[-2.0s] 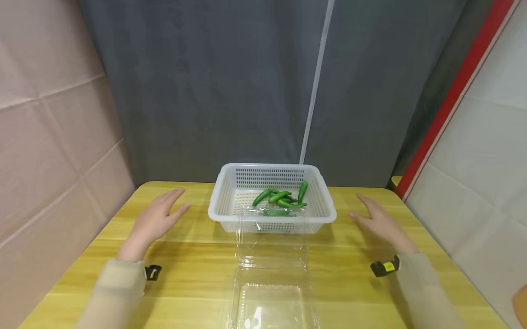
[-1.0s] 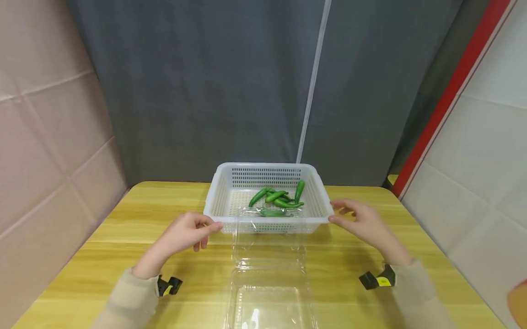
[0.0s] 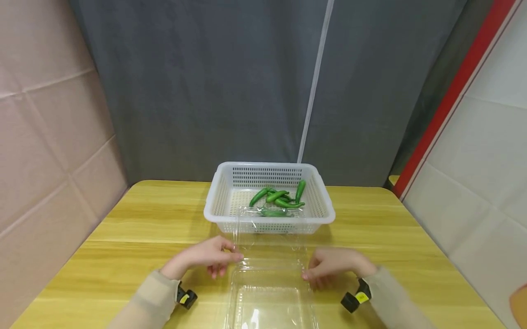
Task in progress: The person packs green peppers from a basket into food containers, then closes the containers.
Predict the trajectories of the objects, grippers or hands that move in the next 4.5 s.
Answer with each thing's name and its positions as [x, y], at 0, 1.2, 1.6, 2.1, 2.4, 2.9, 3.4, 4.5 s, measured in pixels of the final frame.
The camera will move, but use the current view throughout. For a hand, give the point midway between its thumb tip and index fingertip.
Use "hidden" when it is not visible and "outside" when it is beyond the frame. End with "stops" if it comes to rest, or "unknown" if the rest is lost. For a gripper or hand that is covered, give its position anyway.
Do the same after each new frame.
clear plastic clamshell container: [271, 278] [261, 270] [253, 261] [250, 258] stops
left hand: [241, 263] [232, 266] [229, 258] [223, 257] stops
right hand: [311, 285] [297, 279] [287, 267] [282, 263] [282, 263] [299, 254] [305, 201] [277, 185]

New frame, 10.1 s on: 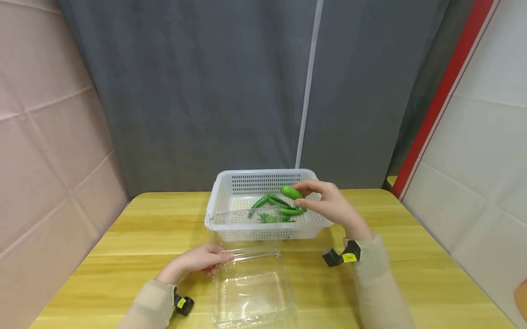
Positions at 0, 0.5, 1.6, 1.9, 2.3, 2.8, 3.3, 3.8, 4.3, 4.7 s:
curved green pepper with long stem: [294, 194] [292, 201] [249, 251] [247, 267] [249, 274] [250, 281] [254, 285] stops
right hand: [293, 198] [290, 207] [249, 257] [247, 274] [250, 280] [252, 287] [256, 291] [258, 292] stops

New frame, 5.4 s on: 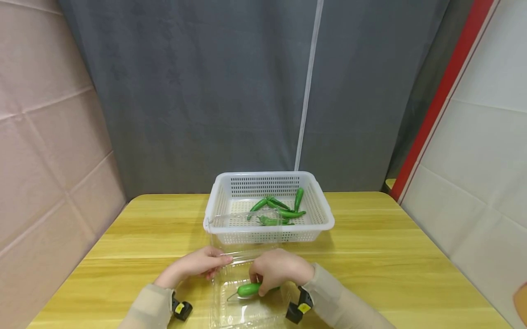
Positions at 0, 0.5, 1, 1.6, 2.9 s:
curved green pepper with long stem: [254, 289] [263, 311] stops
right hand: [259, 296] [258, 296] [259, 295] [271, 270] [296, 181]

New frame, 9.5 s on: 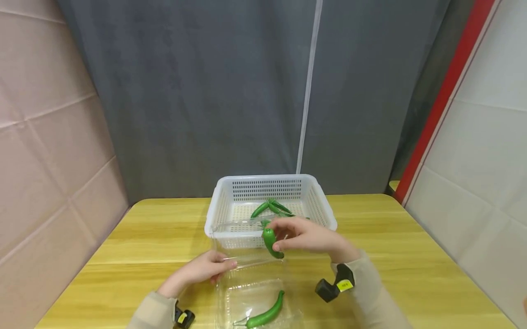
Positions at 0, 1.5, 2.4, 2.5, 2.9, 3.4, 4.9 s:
thick green pepper: [271, 243] [262, 287] [264, 294] [264, 294] [262, 298] [263, 299] [267, 307]
right hand: [269, 244] [256, 292] [259, 298] [259, 299] [258, 303] [258, 306] [261, 295]

